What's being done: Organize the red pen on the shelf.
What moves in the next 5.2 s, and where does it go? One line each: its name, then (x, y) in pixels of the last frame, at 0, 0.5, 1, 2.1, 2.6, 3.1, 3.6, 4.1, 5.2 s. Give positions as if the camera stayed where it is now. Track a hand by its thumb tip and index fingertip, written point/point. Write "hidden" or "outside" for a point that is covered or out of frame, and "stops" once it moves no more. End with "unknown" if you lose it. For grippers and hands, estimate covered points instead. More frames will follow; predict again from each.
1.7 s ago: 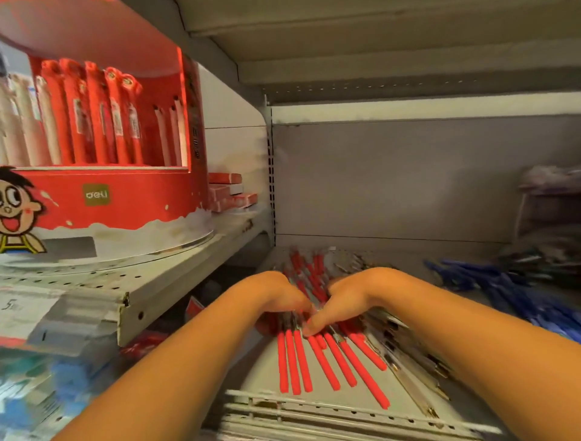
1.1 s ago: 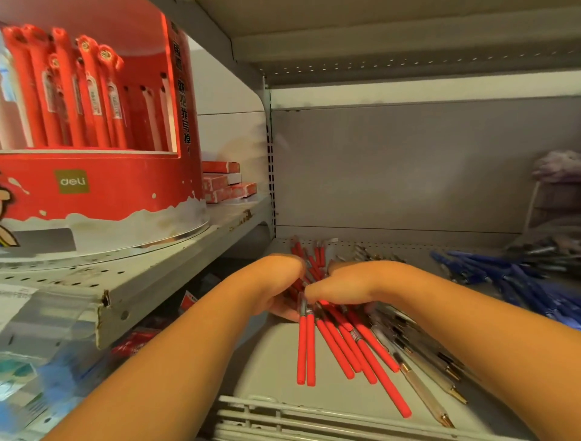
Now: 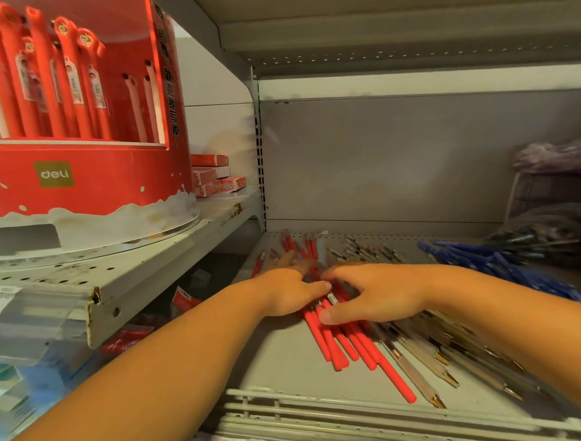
bunch of red pens: (338, 327) (332, 325) (311, 312) (310, 298) (309, 296) (307, 291) (311, 293) (313, 292) (304, 291)
left hand: (328, 283)/(319, 265) (326, 280)/(324, 270) (310, 270)/(311, 269) (313, 258)/(315, 255) (313, 256)/(313, 256) (304, 251)/(308, 254) (316, 261)/(304, 256) (314, 263)/(303, 256) (292, 246)/(291, 234)
right hand: (314, 315)/(312, 289) (377, 382)/(323, 302) (329, 351)/(307, 291) (305, 265)/(303, 273) (293, 244)/(307, 252) (269, 243)/(284, 243) (280, 246)/(288, 256) (284, 248)/(295, 256) (295, 237)/(298, 240)

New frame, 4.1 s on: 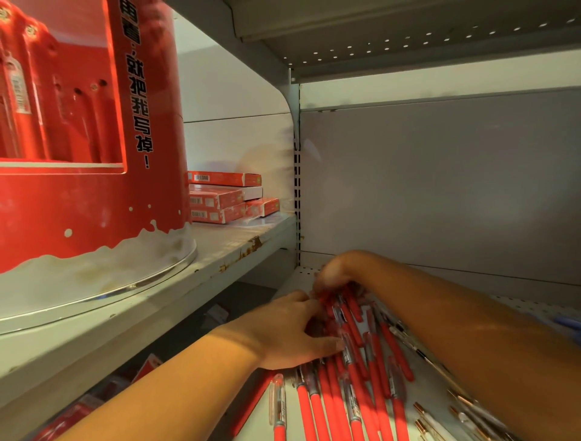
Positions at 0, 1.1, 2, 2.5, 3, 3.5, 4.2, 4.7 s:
bunch of red pens: (347, 373) (332, 375) (346, 403) (345, 407) (342, 410) (328, 391) (324, 371) (342, 367)
left hand: (348, 339)/(337, 317) (320, 305)/(322, 283) (362, 343)/(340, 302) (371, 348)/(341, 304) (362, 329)/(339, 301) (348, 313)/(341, 300) (339, 309)/(333, 320) (327, 318)/(313, 333)
right hand: (316, 295)/(329, 308) (328, 288)/(330, 294) (403, 368)/(393, 367) outside/(407, 438) outside/(381, 431) outside/(321, 353) outside/(279, 379) (341, 286)/(359, 301)

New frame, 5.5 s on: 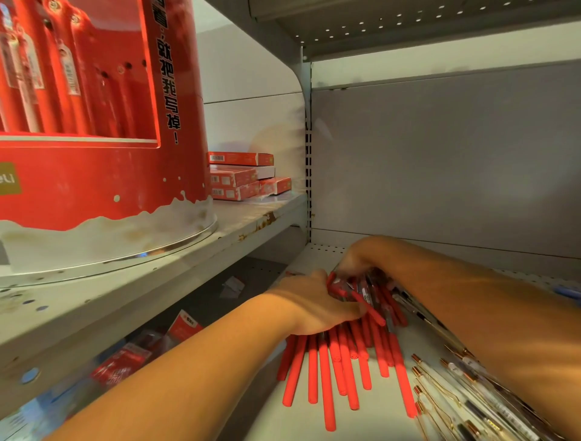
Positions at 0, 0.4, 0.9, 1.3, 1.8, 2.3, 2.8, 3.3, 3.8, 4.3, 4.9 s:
bunch of red pens: (345, 336) (347, 338) (346, 333) (346, 336) (345, 343) (358, 352) (351, 348) (347, 343) (346, 341) (346, 345) (353, 349)
left hand: (367, 303)/(331, 281) (365, 297)/(341, 299) (335, 280)/(317, 298) (325, 303)/(318, 310) (365, 301)/(352, 279) (388, 322)/(354, 272) (382, 308)/(351, 263) (352, 295)/(334, 285) (371, 321)/(344, 277) (382, 347)/(345, 274) (380, 334)/(353, 281)
right hand: (343, 281)/(356, 290) (346, 276)/(354, 281) (357, 250)/(367, 241) (335, 278)/(334, 280) (347, 259)/(346, 266) (379, 274)/(370, 278) (384, 309)/(382, 317) (328, 260)/(323, 262) (341, 256)/(343, 261) (347, 273)/(349, 270) (318, 263)/(311, 275)

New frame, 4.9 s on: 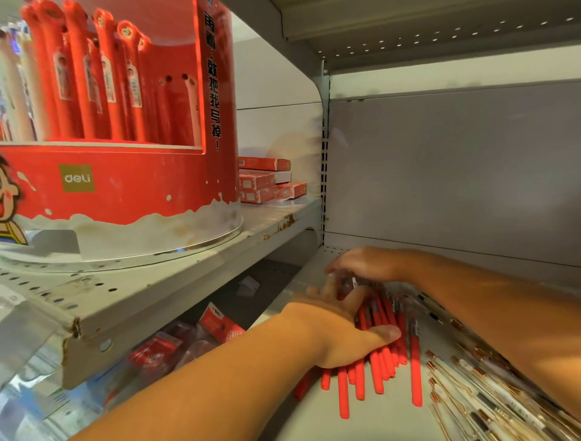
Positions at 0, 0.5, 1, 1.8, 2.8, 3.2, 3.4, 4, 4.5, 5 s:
bunch of red pens: (368, 346) (367, 350) (357, 349) (363, 343) (380, 343) (382, 338) (386, 339) (377, 340) (389, 329) (388, 328)
left hand: (396, 331)/(369, 282) (395, 332)/(373, 280) outside/(347, 316) (348, 425)/(340, 313) (382, 428)/(364, 300) (391, 371)/(364, 295) (404, 337)/(360, 300) (388, 325)/(348, 298) (436, 379)/(366, 286) (427, 352)/(368, 285)
right hand: (334, 265)/(326, 276) (330, 260)/(328, 285) (318, 291)/(307, 277) (311, 291)/(321, 289) (332, 278)/(333, 290) (365, 264)/(359, 270) (419, 294)/(421, 304) (407, 309)/(405, 314) (370, 285)/(366, 285) (391, 287)/(376, 287)

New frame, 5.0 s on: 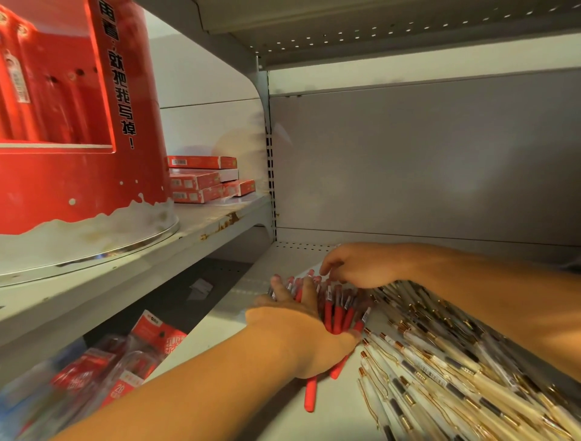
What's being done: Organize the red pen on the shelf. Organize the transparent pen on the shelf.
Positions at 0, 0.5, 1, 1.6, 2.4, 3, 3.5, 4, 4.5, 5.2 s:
bunch of red pens: (327, 314) (324, 312) (300, 310) (305, 316) (272, 300) stops
bunch of transparent pens with gold tips: (431, 359) (431, 359) (431, 359) (431, 359) (451, 381) (428, 357) (417, 353) (444, 350) (445, 349) (439, 340)
left hand: (360, 331)/(311, 275) (363, 330)/(315, 276) (331, 331)/(294, 273) (336, 302)/(300, 262) (453, 385)/(403, 338) (419, 369)/(390, 370) (452, 414)/(436, 362) (462, 436)/(447, 342) outside/(460, 358) (433, 415)/(411, 348)
right hand: (332, 275)/(320, 276) (363, 322)/(332, 274) (329, 320)/(311, 266) (399, 307)/(391, 288) outside/(435, 348) outside/(446, 417) outside/(408, 358) (477, 378)/(451, 327) (458, 360)/(457, 330) (419, 347)/(438, 299)

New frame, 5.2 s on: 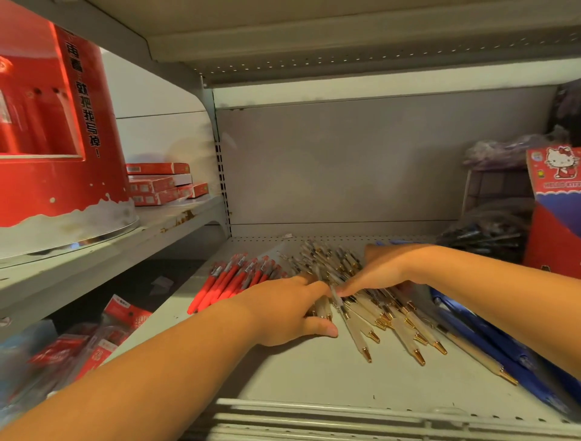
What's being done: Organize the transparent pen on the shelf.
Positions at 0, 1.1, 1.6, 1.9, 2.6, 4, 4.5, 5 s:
bunch of transparent pens with gold tips: (359, 296) (355, 297) (349, 293) (332, 296) (319, 301) (307, 294) (307, 298) (301, 274)
left hand: (337, 329)/(329, 295) (329, 306)/(322, 296) (319, 290)/(319, 276) (304, 289)/(308, 280) (310, 270)/(288, 282) (283, 276)/(281, 284) (280, 277)/(280, 284) (272, 269)/(273, 269)
right hand: (332, 292)/(352, 262) (365, 289)/(375, 281) (361, 277)/(367, 283) (306, 276)/(312, 286) (311, 282)/(320, 288) (334, 312)/(335, 297) (288, 264)/(302, 270) (280, 343)/(263, 349)

